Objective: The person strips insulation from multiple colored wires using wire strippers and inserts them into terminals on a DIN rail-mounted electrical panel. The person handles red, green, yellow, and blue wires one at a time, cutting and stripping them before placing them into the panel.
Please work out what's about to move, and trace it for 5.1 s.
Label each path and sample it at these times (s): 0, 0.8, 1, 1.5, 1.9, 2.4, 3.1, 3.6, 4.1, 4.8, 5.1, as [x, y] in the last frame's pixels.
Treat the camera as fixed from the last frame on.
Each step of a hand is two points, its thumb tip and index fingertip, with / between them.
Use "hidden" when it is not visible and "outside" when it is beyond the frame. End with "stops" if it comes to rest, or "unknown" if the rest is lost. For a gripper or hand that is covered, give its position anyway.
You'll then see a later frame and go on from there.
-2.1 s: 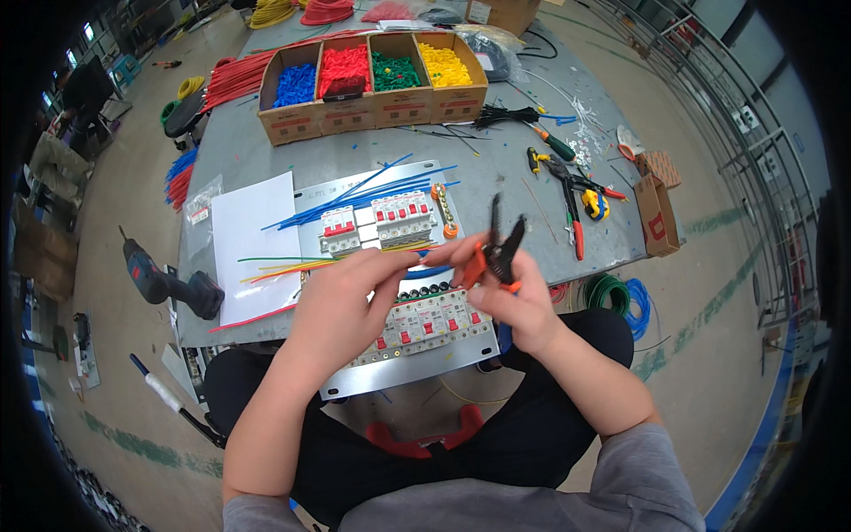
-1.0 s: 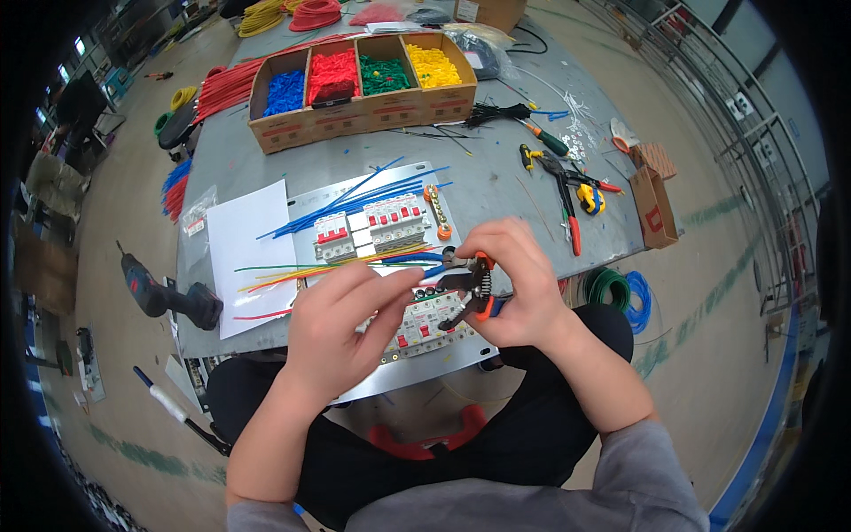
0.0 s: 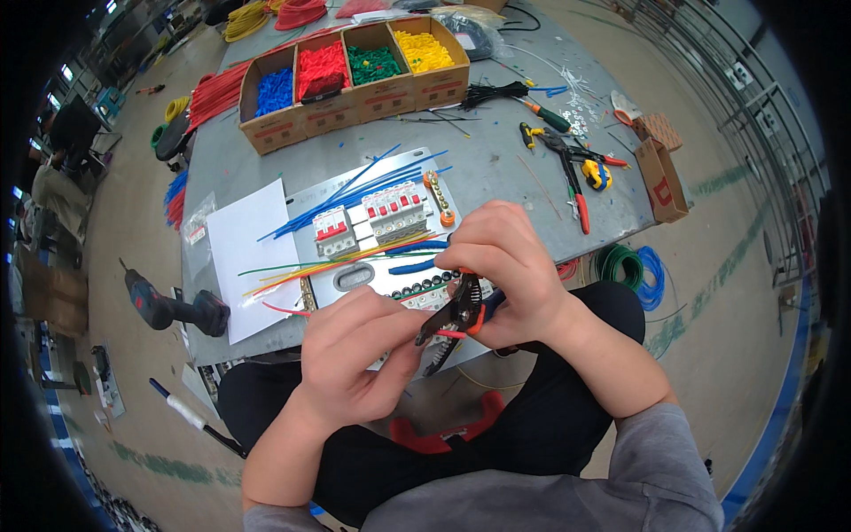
orange and blue wire stripper: [465, 307] [480, 288] [479, 289] [480, 289] [486, 288] [479, 291] [470, 275] [582, 164] [548, 177] stops
red wire: [362, 323] [353, 319] [353, 319] [356, 317] [356, 318] [353, 317] [352, 315] [266, 295] [335, 270] hidden hidden
left hand: [407, 339]/[422, 315] [425, 318]/[434, 300] [424, 322]/[434, 303] [429, 319]/[434, 302] [431, 325]/[444, 297] [423, 324]/[441, 299] [412, 300]/[419, 274] [330, 236]/[332, 217] [419, 239]/[423, 225] [382, 304]/[380, 295] [368, 291]/[369, 284]
right hand: [466, 300]/[446, 261] [454, 294]/[450, 251] [455, 292]/[451, 249] [457, 291]/[455, 250] [465, 281]/[462, 252] [453, 294]/[452, 256] [438, 274]/[452, 251] [570, 141]/[559, 139] [530, 170]/[514, 161] [537, 182]/[519, 172] [529, 189]/[512, 181]

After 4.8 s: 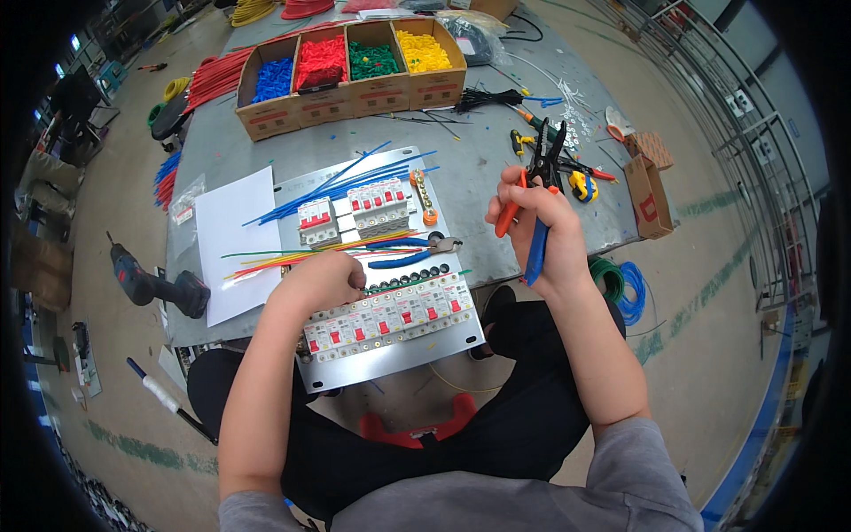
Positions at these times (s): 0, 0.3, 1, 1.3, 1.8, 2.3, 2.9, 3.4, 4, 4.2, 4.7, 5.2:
orange and blue wire stripper: [539, 189] [534, 187] [459, 267] [420, 310] [480, 259] [448, 283] [440, 301] [442, 309] [447, 311] [447, 314] [577, 179] [522, 194]
green wire: [379, 289] [367, 290] [412, 273] [381, 300] [364, 376] [303, 321] [330, 324] [334, 327] [339, 328] [337, 331] [291, 284] [315, 257]
left hand: [360, 297]/[358, 288] [346, 283]/[348, 276] [382, 254]/[398, 244] [363, 251]/[385, 259] [444, 415]/[476, 397] [373, 315]/[380, 284] [395, 334]/[395, 316] [397, 342]/[398, 314] [386, 346]/[404, 313] [387, 346]/[409, 315] [359, 264]/[365, 247] [399, 272]/[399, 253]
right hand: [519, 185]/[503, 175] [510, 192]/[495, 183] [440, 306]/[401, 273] [417, 349]/[376, 310] [455, 303]/[426, 252] [439, 297]/[424, 247] [442, 302]/[421, 257] [438, 304]/[418, 261] [439, 304]/[426, 268] [438, 296]/[438, 274] [573, 164]/[564, 156] [503, 198]/[488, 184]

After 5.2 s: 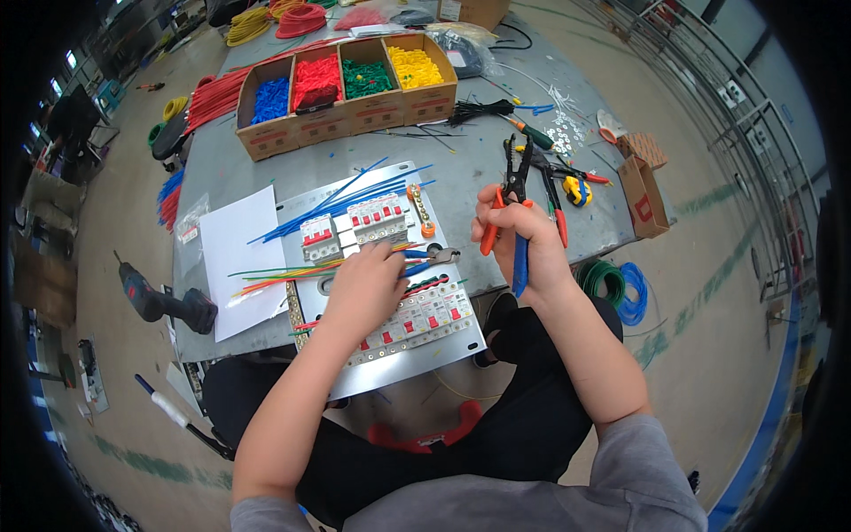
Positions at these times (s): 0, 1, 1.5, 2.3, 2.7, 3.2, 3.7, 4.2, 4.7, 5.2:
orange and blue wire stripper: [513, 203] [495, 225] [461, 260] [434, 332] [447, 366] [485, 321] [473, 325] [440, 334] stops
red wire: hidden [365, 271] [408, 327] [400, 343] [396, 345] [365, 349] [336, 352] stops
left hand: [401, 284]/[400, 266] [357, 286]/[349, 289] [399, 294]/[405, 292] [377, 292]/[397, 291] [378, 321]/[395, 338] [384, 312]/[405, 310] [405, 370]/[415, 349] [402, 367]/[398, 349] [401, 366]/[403, 346] [390, 368]/[407, 341]
right hand: [494, 209]/[481, 196] [468, 249]/[463, 227] [444, 297]/[417, 268] [437, 362]/[401, 322] [458, 388]/[423, 359] [484, 354]/[443, 318] [465, 339]/[437, 294] [446, 335]/[415, 293] [431, 322]/[417, 295] [442, 333]/[417, 297]

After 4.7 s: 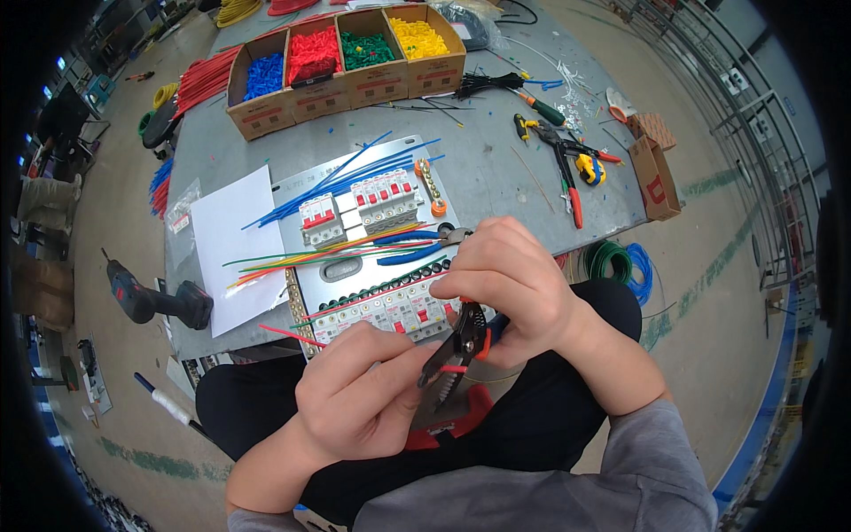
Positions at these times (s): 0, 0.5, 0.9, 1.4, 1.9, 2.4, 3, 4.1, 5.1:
orange and blue wire stripper: [469, 332] [466, 334] [460, 311] [448, 289] [564, 172] [547, 185] [532, 197] [505, 289] [474, 321]
red wire: [360, 356] [354, 355] [348, 340] [329, 325] [271, 290] [314, 262] hidden hidden hidden
green wire: hidden hidden hidden hidden hidden hidden [366, 250] [379, 334] [353, 342]
left hand: [423, 368]/[427, 346] [410, 370]/[433, 342] [401, 351]/[418, 319] [392, 326]/[400, 293] [333, 250]/[338, 231] [388, 270]/[384, 259] [366, 265]/[366, 266] [388, 309]/[405, 303] [410, 363]/[431, 330]
right hand: [455, 315]/[441, 286] [465, 326]/[440, 288] [454, 305]/[450, 277] [436, 292]/[440, 270] [555, 166]/[540, 154] [532, 183]/[515, 171] [509, 214]/[493, 197] [497, 338]/[450, 303] [475, 312]/[446, 273]

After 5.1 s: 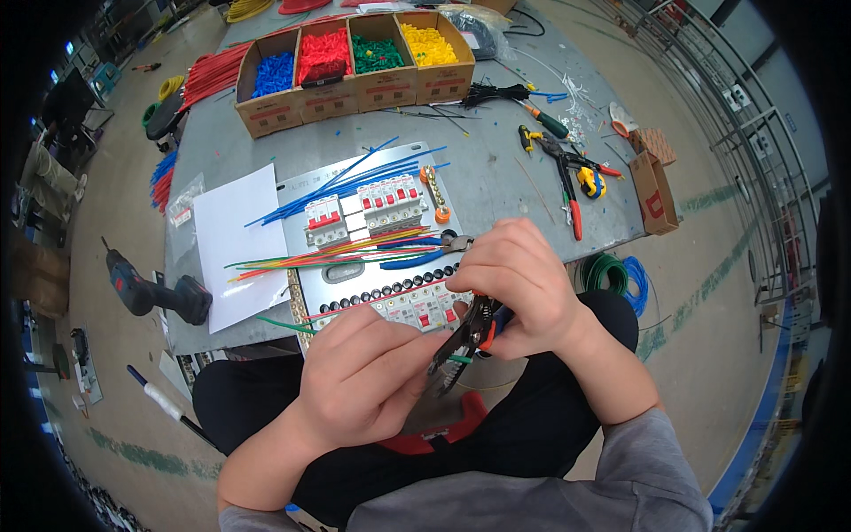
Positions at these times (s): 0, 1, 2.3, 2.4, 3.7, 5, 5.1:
orange and blue wire stripper: [479, 326] [484, 325] [469, 309] [469, 310] [546, 200] [485, 253] [484, 245]
left hand: [414, 366]/[439, 334] [405, 361]/[446, 332] [408, 347]/[435, 309] [406, 344]/[431, 308] [378, 295]/[367, 289] [378, 295]/[379, 293] [381, 296]/[381, 294]
right hand: [479, 317]/[454, 278] [478, 315]/[465, 279] [466, 304]/[469, 272] [464, 303]/[469, 271] [526, 214]/[507, 191] [467, 265]/[472, 263] [467, 257]/[470, 255]

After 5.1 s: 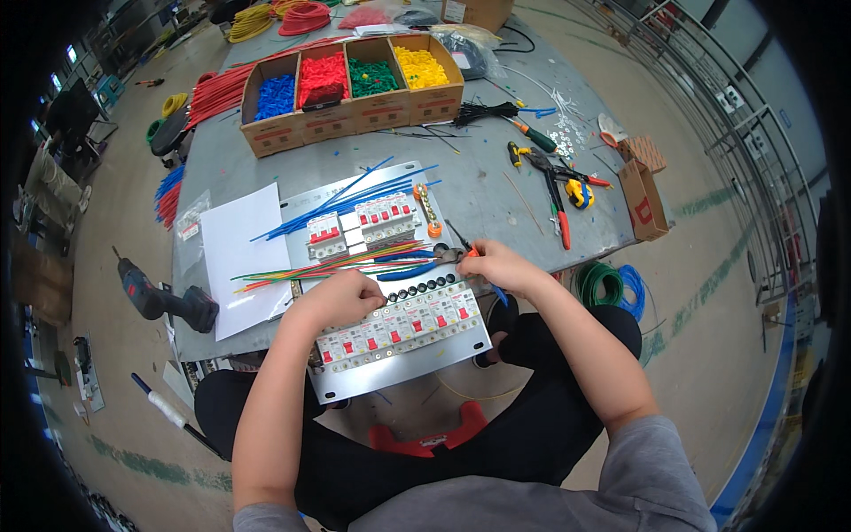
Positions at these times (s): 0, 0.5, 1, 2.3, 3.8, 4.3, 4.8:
orange and blue wire stripper: [475, 257] [485, 243] [490, 228] [442, 283] [459, 285] stops
green wire: [394, 301] [394, 303] [373, 260] [325, 310] [358, 314] [354, 316] [364, 314]
left hand: [379, 306]/[379, 304] [379, 310]/[376, 306] [354, 279]/[347, 278] [391, 310]/[396, 291] [422, 313]/[425, 296] stops
right hand: [458, 268]/[462, 266] [467, 245]/[463, 250] [471, 232]/[469, 228] [443, 293]/[431, 251] [447, 282]/[432, 248] [444, 280]/[434, 247] [444, 276]/[439, 244]

